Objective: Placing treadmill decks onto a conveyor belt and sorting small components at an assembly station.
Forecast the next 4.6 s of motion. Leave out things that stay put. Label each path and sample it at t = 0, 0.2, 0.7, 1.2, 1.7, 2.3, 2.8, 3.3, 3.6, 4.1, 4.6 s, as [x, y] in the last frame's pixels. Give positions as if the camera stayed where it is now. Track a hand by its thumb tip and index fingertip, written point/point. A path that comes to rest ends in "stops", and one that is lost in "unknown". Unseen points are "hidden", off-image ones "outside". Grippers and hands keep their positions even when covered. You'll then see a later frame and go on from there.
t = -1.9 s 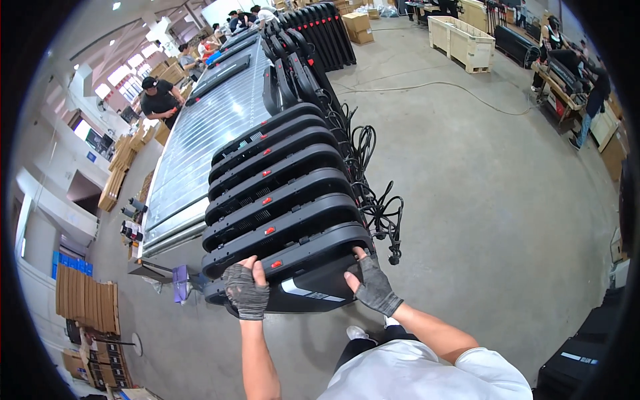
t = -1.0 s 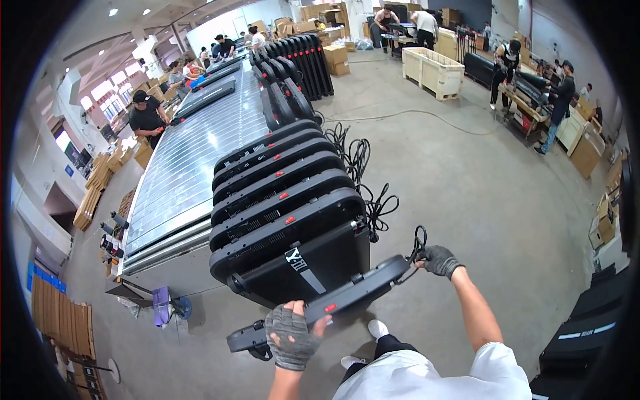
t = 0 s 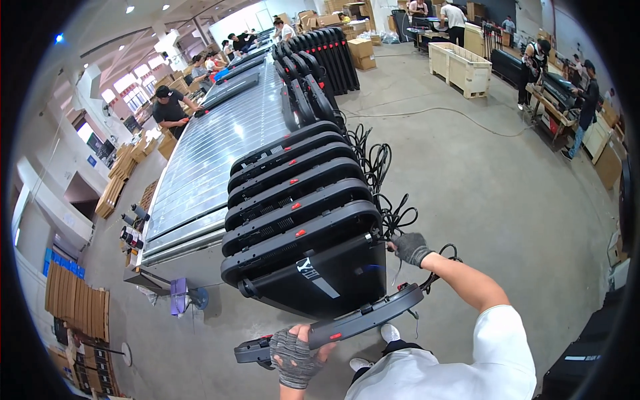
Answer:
black treadmill deck: [333, 330] [329, 315] [316, 310] [254, 326] [241, 323] [233, 322] [181, 292] [202, 235] [202, 228] [214, 231] [215, 191]
left hand: [334, 341]/[308, 326] [344, 326]/[322, 301] [378, 277]/[382, 271] [191, 327]/[197, 316] [163, 305]/[163, 298] [165, 303]/[167, 299] [135, 273]/[137, 271] [134, 218]/[134, 216] [164, 246]/[165, 246] [172, 256]/[179, 260] [176, 211]/[180, 211]
right hand: [384, 250]/[390, 249] [383, 251]/[390, 248] [426, 275]/[427, 278] [270, 338]/[277, 332] [230, 350]/[232, 341] [289, 339]/[293, 334] [174, 285]/[183, 279] [175, 192]/[188, 184] [188, 211]/[193, 213] [236, 248]/[236, 254] [226, 188]/[228, 189]

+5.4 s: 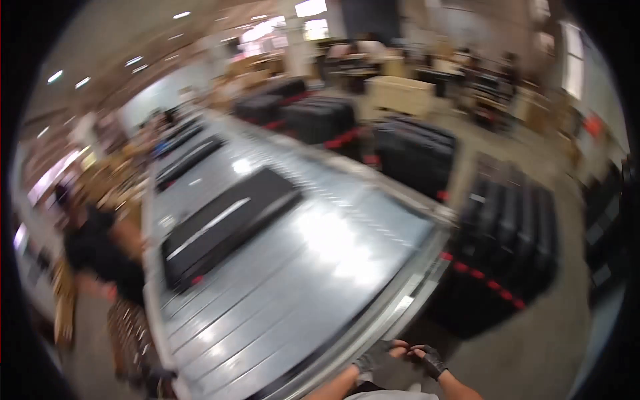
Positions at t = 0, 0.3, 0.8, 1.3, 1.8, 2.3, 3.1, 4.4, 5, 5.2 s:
black treadmill deck: [542, 245] [542, 245] [530, 258] [516, 252] [555, 293] [520, 339] [438, 393] [300, 354] [306, 350] [293, 347]
left hand: [403, 350]/[406, 345] [493, 309]/[494, 301] [547, 204]/[543, 189] [535, 194]/[530, 191] [569, 272]/[572, 252] [515, 383]/[520, 368] outside [253, 386]/[247, 380] outside outside
right hand: [415, 350]/[411, 348] [485, 394]/[483, 395] outside outside [555, 271]/[554, 254] [516, 362]/[509, 361] [484, 351]/[481, 346] [329, 321]/[332, 320] [416, 307]/[404, 319] [408, 297]/[396, 308]

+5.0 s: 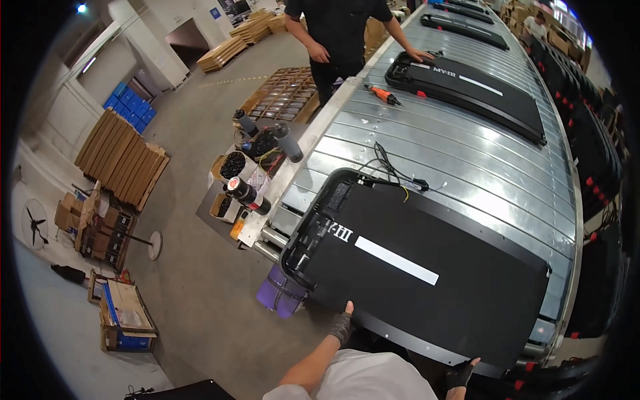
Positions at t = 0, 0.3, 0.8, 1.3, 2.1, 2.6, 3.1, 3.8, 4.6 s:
black treadmill deck: [420, 270] [422, 257] [431, 227] [434, 230] [461, 192] stops
left hand: [348, 303]/[352, 308] [360, 290]/[358, 296] [370, 256]/[374, 259] [379, 266]/[378, 270] [412, 370]/[414, 363] unknown
right hand: [482, 356]/[467, 347] [494, 345]/[479, 336] [501, 309]/[491, 304] [499, 313]/[490, 311] outside outside outside unknown

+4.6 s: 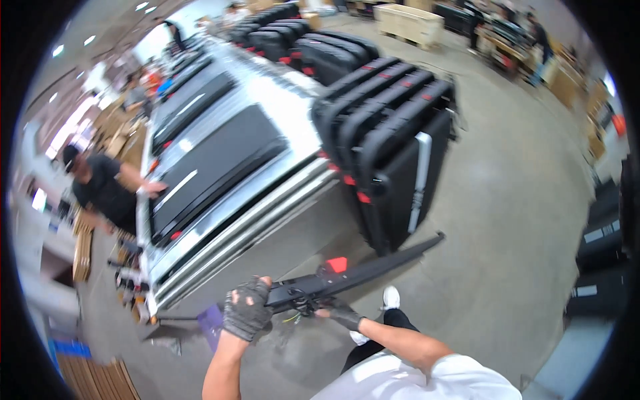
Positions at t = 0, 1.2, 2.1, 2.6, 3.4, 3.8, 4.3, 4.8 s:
black treadmill deck: [335, 280] [265, 308] [214, 238] [228, 235] [216, 238] stops
left hand: [267, 300]/[268, 282] [193, 333]/[191, 328] [152, 268]/[149, 265] [207, 303]/[219, 300] [225, 303]/[230, 304] [248, 376]/[253, 376] outside outside
right hand: [318, 314]/[320, 305] [332, 297]/[333, 289] [210, 186]/[210, 177] [302, 242]/[308, 251] [304, 240]/[304, 252] [257, 301]/[264, 304] [210, 353]/[216, 352] [185, 355]/[189, 355]

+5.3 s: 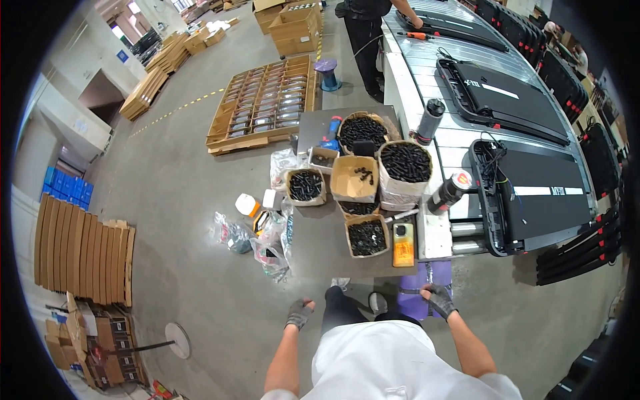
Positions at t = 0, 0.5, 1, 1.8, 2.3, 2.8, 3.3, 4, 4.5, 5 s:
handful of black bolts: hidden hidden [315, 187] [319, 234] [342, 240] [354, 246] [356, 245] [322, 246] [313, 250] [324, 241]
left hand: [311, 304]/[309, 301] [299, 209]/[302, 200] [310, 189]/[315, 187] [321, 237]/[322, 233] [340, 239]/[346, 237] [355, 244]/[361, 240] [356, 245]/[359, 241] [327, 245]/[331, 244] [318, 248]/[322, 247] [333, 240]/[335, 240]
right hand: [420, 292]/[420, 291] [400, 311]/[401, 310] [386, 338]/[387, 338] [333, 240]/[337, 234] [350, 242]/[352, 241] [352, 249]/[354, 246] [362, 246]/[364, 245] [367, 250]/[373, 244] [366, 248]/[366, 238] [375, 240]/[372, 234]

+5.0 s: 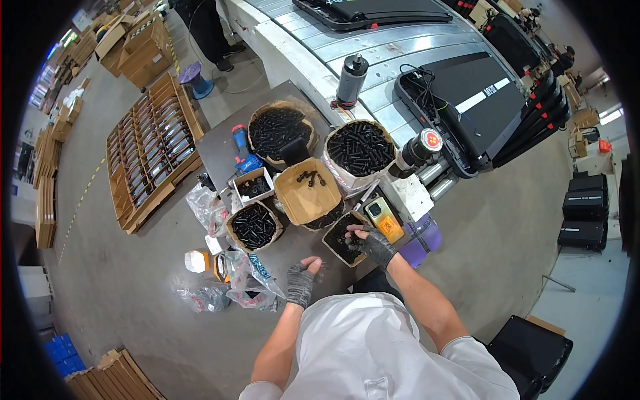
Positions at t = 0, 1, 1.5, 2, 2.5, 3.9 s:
handful of black bolts: [310, 267] [337, 254] [339, 252] [342, 254] [342, 252] [337, 247]
handful of small black fasteners: [353, 239] [357, 249] [356, 248] [358, 249] [357, 250] [363, 251]
left hand: [318, 262]/[318, 258] [342, 250]/[341, 246] [344, 249]/[343, 246] [345, 247]/[347, 246] [348, 247]/[351, 247] [333, 245]/[336, 241]
right hand: [356, 233]/[349, 228] [363, 243]/[357, 238] [364, 242]/[359, 236] [364, 244]/[358, 238] [363, 243]/[359, 239] [371, 246]/[361, 238]

